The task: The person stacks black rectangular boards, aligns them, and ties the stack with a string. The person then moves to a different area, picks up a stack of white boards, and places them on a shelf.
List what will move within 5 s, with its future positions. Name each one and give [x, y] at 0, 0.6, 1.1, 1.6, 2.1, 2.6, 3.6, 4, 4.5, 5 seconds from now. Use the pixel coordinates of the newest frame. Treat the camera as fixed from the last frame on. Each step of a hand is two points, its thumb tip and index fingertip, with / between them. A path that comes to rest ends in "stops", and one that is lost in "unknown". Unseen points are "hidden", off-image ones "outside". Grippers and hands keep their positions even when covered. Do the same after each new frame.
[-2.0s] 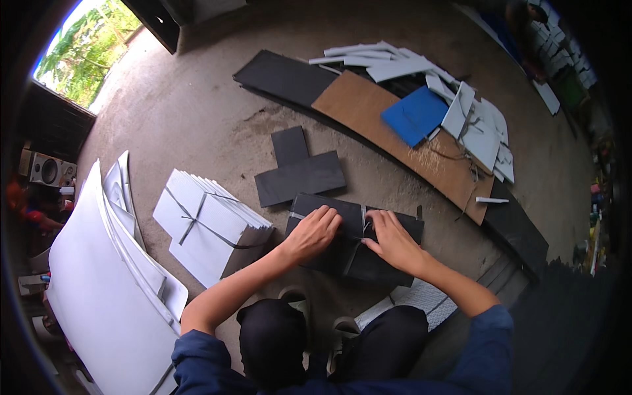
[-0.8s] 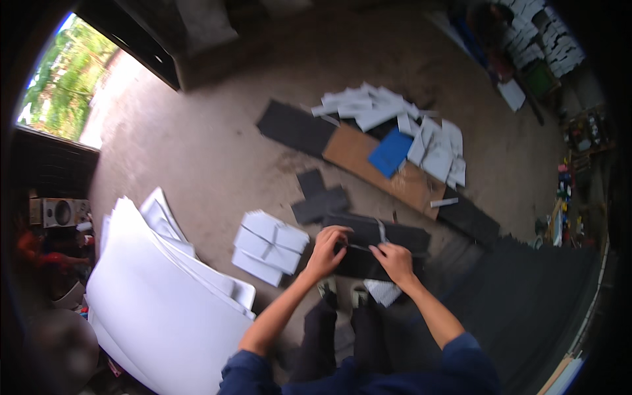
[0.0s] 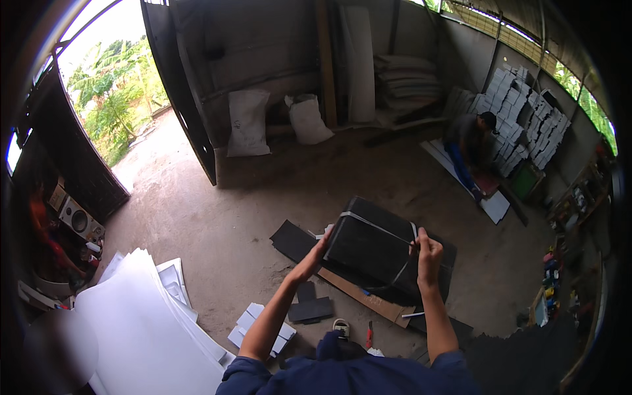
tied bundle of black boards: [388, 252] [271, 166] [215, 119] [259, 84] [309, 75] [353, 64] [411, 62] [428, 63] [441, 64] [451, 66]
left hand: [323, 239]/[332, 227] [237, 191]/[237, 185] [191, 138]/[191, 137] [238, 91]/[239, 88] [295, 77]/[299, 76] [342, 65]/[347, 64] [400, 62]/[399, 60] [418, 61]/[418, 60] [432, 62]/[432, 61] [445, 64]/[447, 64]
right hand: [421, 229]/[412, 247] [275, 152]/[288, 161] [218, 109]/[225, 114] [262, 78]/[267, 83] [314, 72]/[316, 77] [360, 71]/[361, 71] [414, 65]/[416, 66] [431, 66]/[432, 66] [443, 66]/[445, 67] [454, 70]/[456, 71]

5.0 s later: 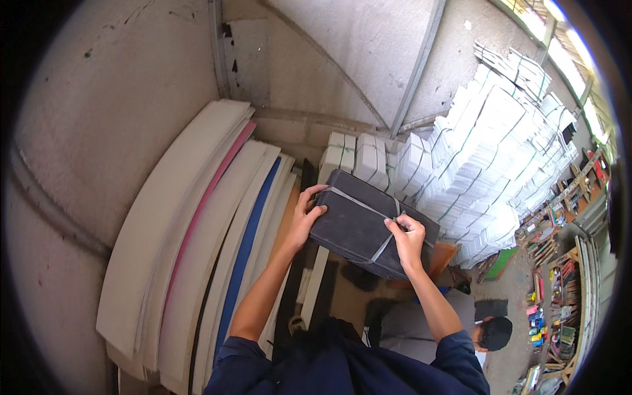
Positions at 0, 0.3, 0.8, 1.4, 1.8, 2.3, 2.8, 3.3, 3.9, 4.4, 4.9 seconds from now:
tied bundle of black boards: [373, 223] [382, 163] [394, 128] [395, 126] [401, 131] [402, 125] [414, 127] hidden hidden hidden hidden
left hand: [323, 209]/[326, 188] [349, 153]/[351, 135] [371, 116]/[359, 112] [395, 125]/[382, 122] [403, 134]/[389, 129] [407, 131]/[397, 121] [427, 224]/[431, 226] [351, 360]/[350, 364] outside outside outside
right hand: [386, 221]/[394, 226] [403, 160]/[406, 168] [405, 128]/[404, 133] [403, 132]/[403, 134] [409, 137]/[412, 141] [410, 137]/[416, 137] [422, 230]/[424, 230] [274, 356]/[276, 356] outside/[266, 394] outside outside

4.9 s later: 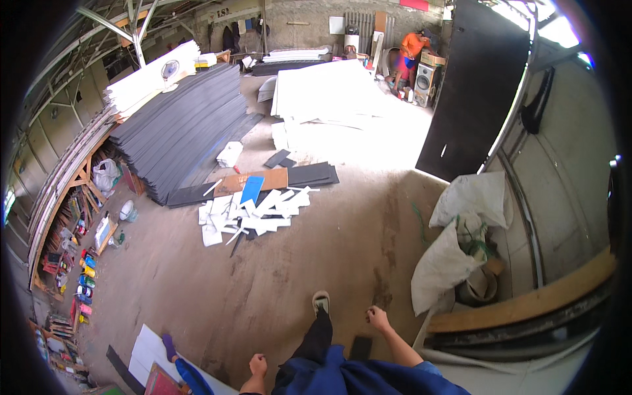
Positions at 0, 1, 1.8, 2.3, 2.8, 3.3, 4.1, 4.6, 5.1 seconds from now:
tied bundle of white boards: [284, 135] [284, 135] [284, 135] [284, 135] [284, 135] [287, 135] [289, 137] [289, 104] [282, 71]
left hand: [262, 357]/[262, 354] [317, 188]/[317, 187] [322, 128]/[323, 129] [313, 132]/[312, 135] [292, 128]/[291, 131] [288, 132]/[284, 132] [290, 133]/[288, 133] [288, 100]/[286, 101] [291, 67]/[283, 74]
right hand: [369, 311]/[368, 311] [400, 188]/[401, 190] [375, 132]/[375, 134] [351, 110]/[350, 113] [309, 111]/[311, 113] [289, 130]/[284, 129] [289, 131]/[288, 131] [288, 99]/[288, 99] [289, 60]/[290, 58]

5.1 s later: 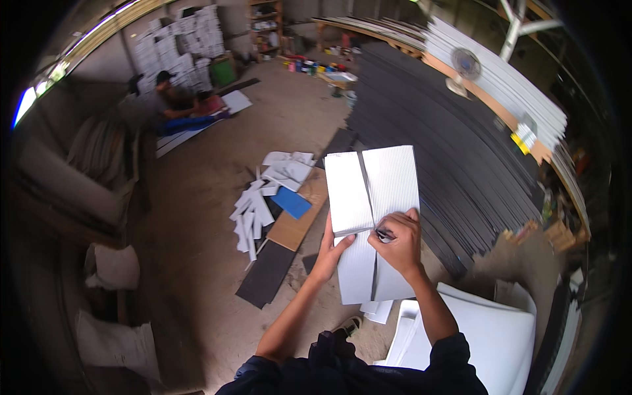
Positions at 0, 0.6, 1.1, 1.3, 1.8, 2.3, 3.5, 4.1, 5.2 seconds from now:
tied bundle of white boards: [373, 224] [113, 277] [101, 196] [95, 172] [96, 136] [107, 111] [107, 93] [111, 85] [131, 68]
left hand: [353, 237]/[333, 210] [123, 286]/[117, 273] [105, 210]/[100, 205] [100, 187]/[95, 182] [100, 148]/[96, 146] [111, 120]/[107, 117] [110, 101]/[108, 99] [114, 93]/[112, 91] [133, 78]/[134, 77]
right hand: [376, 231]/[385, 235] [121, 269]/[126, 266] [109, 193]/[112, 192] [103, 171]/[108, 168] [105, 136]/[107, 135] [117, 112]/[119, 112] [115, 96]/[116, 96] [117, 88]/[118, 88] [138, 67]/[139, 67]

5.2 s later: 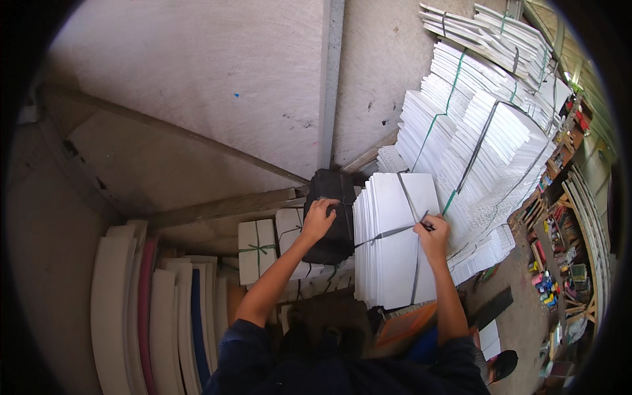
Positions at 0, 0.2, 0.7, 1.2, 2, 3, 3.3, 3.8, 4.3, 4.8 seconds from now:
tied bundle of black boards: [330, 215] [334, 215] [335, 221] [308, 213] [330, 213] [302, 229] [302, 229] [302, 229] [302, 229] hidden
tied bundle of white boards: [397, 239] [397, 223] [381, 202] [371, 173] [368, 171] [335, 257] [335, 257] hidden hidden hidden
long white foam sheets: [111, 306] [111, 306] [111, 306] [111, 306] [111, 306] [111, 306] [111, 306] [111, 306] outside outside
left hand: [333, 212]/[336, 202] [337, 206]/[336, 196] [334, 212]/[332, 206] [291, 206]/[289, 202] [328, 211]/[324, 202] outside outside outside outside outside
right hand: [418, 226]/[424, 229] [425, 218]/[431, 220] [414, 194]/[419, 194] [405, 157]/[411, 157] [376, 178]/[389, 164] [276, 344]/[274, 346] [278, 338]/[278, 339] [145, 380]/[148, 377] [102, 362]/[107, 361] [115, 370]/[120, 362]

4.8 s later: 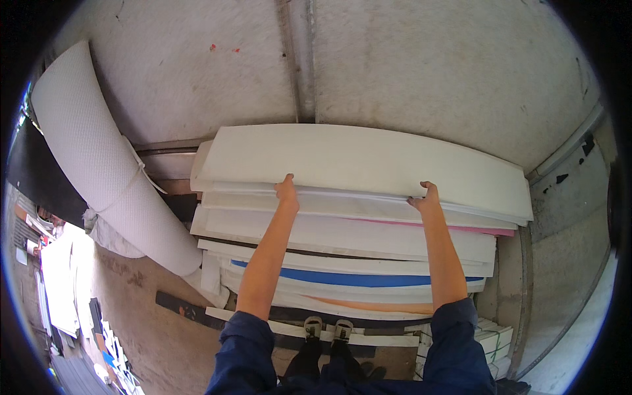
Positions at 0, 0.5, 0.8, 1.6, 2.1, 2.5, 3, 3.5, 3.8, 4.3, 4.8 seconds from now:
long white foam sheets: [363, 161] [372, 161] [366, 171] [296, 220] [137, 301] [114, 346] [107, 359] [93, 367] [94, 364] [112, 350] [134, 355]
left hand: [293, 172]/[284, 180] [311, 165]/[297, 170] [312, 188]/[299, 182] [194, 314]/[199, 304] [118, 379]/[120, 372] outside [95, 384]/[102, 387] [87, 385]/[93, 387] [89, 383]/[92, 382] [96, 367]/[99, 367] [114, 371]/[118, 373]
right hand: [421, 180]/[420, 183] [427, 178]/[425, 185] [437, 202]/[430, 198] [285, 311]/[276, 291] [125, 360]/[123, 351] [101, 356]/[102, 356] [87, 343]/[90, 346] [74, 347]/[76, 351] [71, 349]/[72, 351] [84, 338]/[86, 339] [106, 347]/[108, 346]

